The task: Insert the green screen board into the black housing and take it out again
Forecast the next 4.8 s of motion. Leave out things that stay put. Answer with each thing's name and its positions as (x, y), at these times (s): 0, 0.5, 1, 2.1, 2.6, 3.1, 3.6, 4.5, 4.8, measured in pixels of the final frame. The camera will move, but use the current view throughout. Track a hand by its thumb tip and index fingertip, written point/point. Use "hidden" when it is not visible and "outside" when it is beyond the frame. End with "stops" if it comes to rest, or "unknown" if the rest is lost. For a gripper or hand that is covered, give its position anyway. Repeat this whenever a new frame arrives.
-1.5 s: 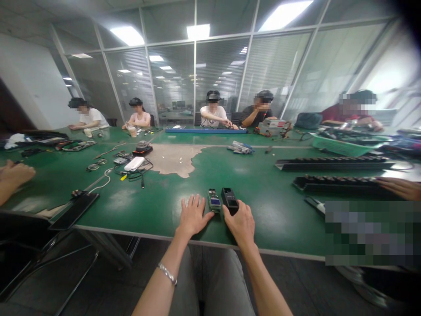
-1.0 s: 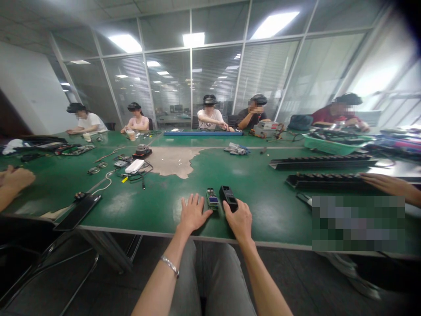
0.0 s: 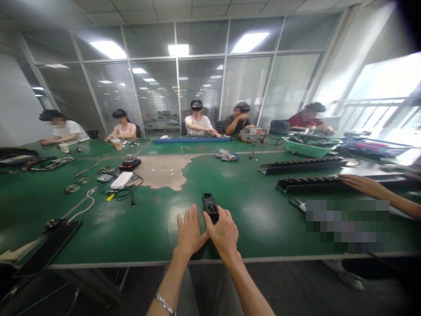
black plastic housing: (210, 207) (210, 213) (209, 213) (225, 213) (225, 214) (224, 213) (212, 206) (209, 214) (209, 214)
right hand: (208, 212)/(215, 208) (208, 219)/(215, 213) (205, 220)/(217, 211) (222, 219)/(230, 214) (221, 219)/(235, 211) (223, 219)/(231, 216) (210, 208)/(216, 208) (205, 220)/(217, 212) (207, 218)/(213, 215)

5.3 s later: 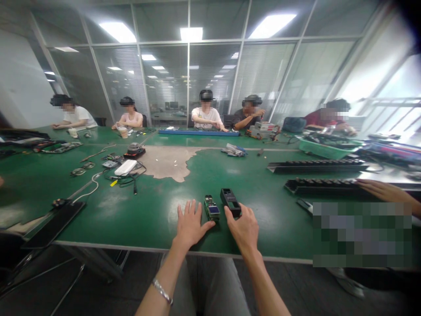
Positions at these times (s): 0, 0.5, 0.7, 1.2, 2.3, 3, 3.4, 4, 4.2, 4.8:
black plastic housing: (230, 203) (233, 209) (234, 208) (234, 209) (211, 203) (211, 206) (218, 195) (226, 207) (227, 207) (222, 198)
right hand: (228, 207)/(237, 204) (232, 214)/(241, 208) (231, 214)/(243, 207) (233, 214)/(240, 209) (209, 208)/(215, 206) (208, 211)/(215, 208) (216, 201)/(222, 197) (225, 212)/(233, 206) (223, 212)/(237, 204) (219, 202)/(225, 199)

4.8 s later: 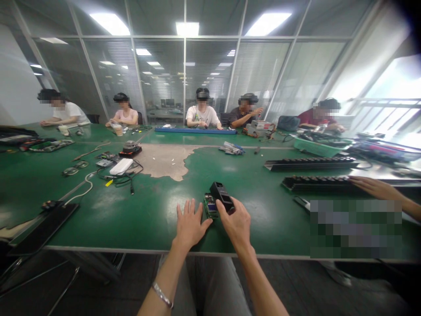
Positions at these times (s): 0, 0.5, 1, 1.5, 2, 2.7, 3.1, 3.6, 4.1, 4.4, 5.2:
black plastic housing: (222, 197) (211, 201) (210, 204) (211, 207) (211, 201) (229, 204) (229, 204) (225, 198) (211, 201) stops
right hand: (220, 202)/(226, 198) (209, 206)/(215, 202) (208, 209)/(216, 204) (206, 214)/(219, 205) (210, 207)/(216, 202) (227, 209)/(234, 204) (226, 210)/(239, 202) (224, 203)/(229, 200) (209, 205)/(215, 202) (210, 212)/(216, 206) (206, 208)/(214, 207)

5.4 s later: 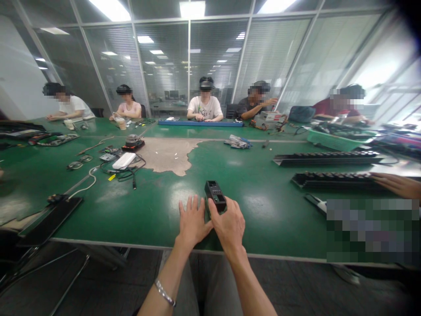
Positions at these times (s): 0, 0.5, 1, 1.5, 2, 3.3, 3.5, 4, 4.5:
black plastic housing: (215, 195) (228, 201) (227, 202) (228, 198) (213, 198) (214, 198) (222, 191) (229, 202) (228, 201)
right hand: (212, 200)/(221, 198) (226, 205)/(234, 202) (225, 209)/(239, 201) (226, 203)/(232, 201) (210, 202)/(219, 198) (211, 202)/(217, 199) (220, 198)/(227, 193) (226, 206)/(235, 203) (225, 208)/(236, 204)

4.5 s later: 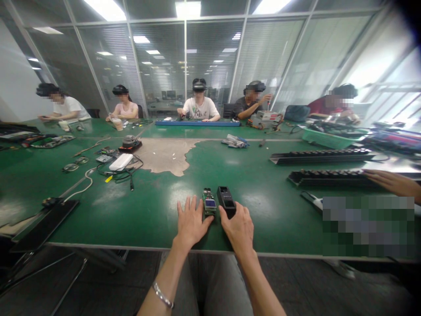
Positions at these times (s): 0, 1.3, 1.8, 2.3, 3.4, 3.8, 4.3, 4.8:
black plastic housing: (226, 201) (210, 196) (208, 201) (209, 201) (226, 203) stops
right hand: (223, 208)/(234, 203) (206, 200)/(214, 197) (205, 208)/(215, 200) (205, 207)/(217, 200) (223, 209)/(233, 202) (223, 210)/(238, 202) (221, 211)/(232, 206) (223, 211)/(232, 208)

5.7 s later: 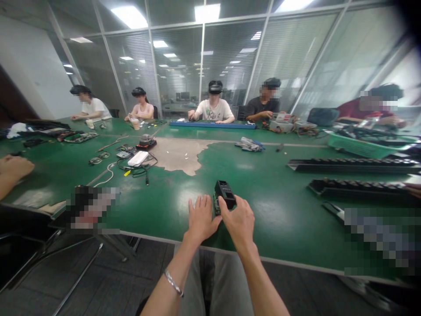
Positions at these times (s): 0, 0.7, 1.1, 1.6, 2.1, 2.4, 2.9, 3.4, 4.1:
black plastic housing: (225, 195) (220, 202) (221, 200) (236, 196) (237, 203) (237, 203) (237, 203) (237, 202) (225, 195)
left hand: (221, 216)/(211, 197) (215, 216)/(206, 191) (217, 219)/(207, 193) (229, 224)/(208, 193) (230, 223)/(209, 192) (229, 218)/(210, 196) (230, 218)/(215, 199) (229, 219)/(213, 199) (225, 221)/(212, 202)
right hand: (222, 198)/(230, 198) (217, 207)/(232, 201) (218, 205)/(225, 204) (235, 199)/(243, 198) (244, 214)/(254, 205) (252, 223)/(262, 215) (248, 220)/(262, 211) (236, 208)/(247, 203) (224, 197)/(231, 190)

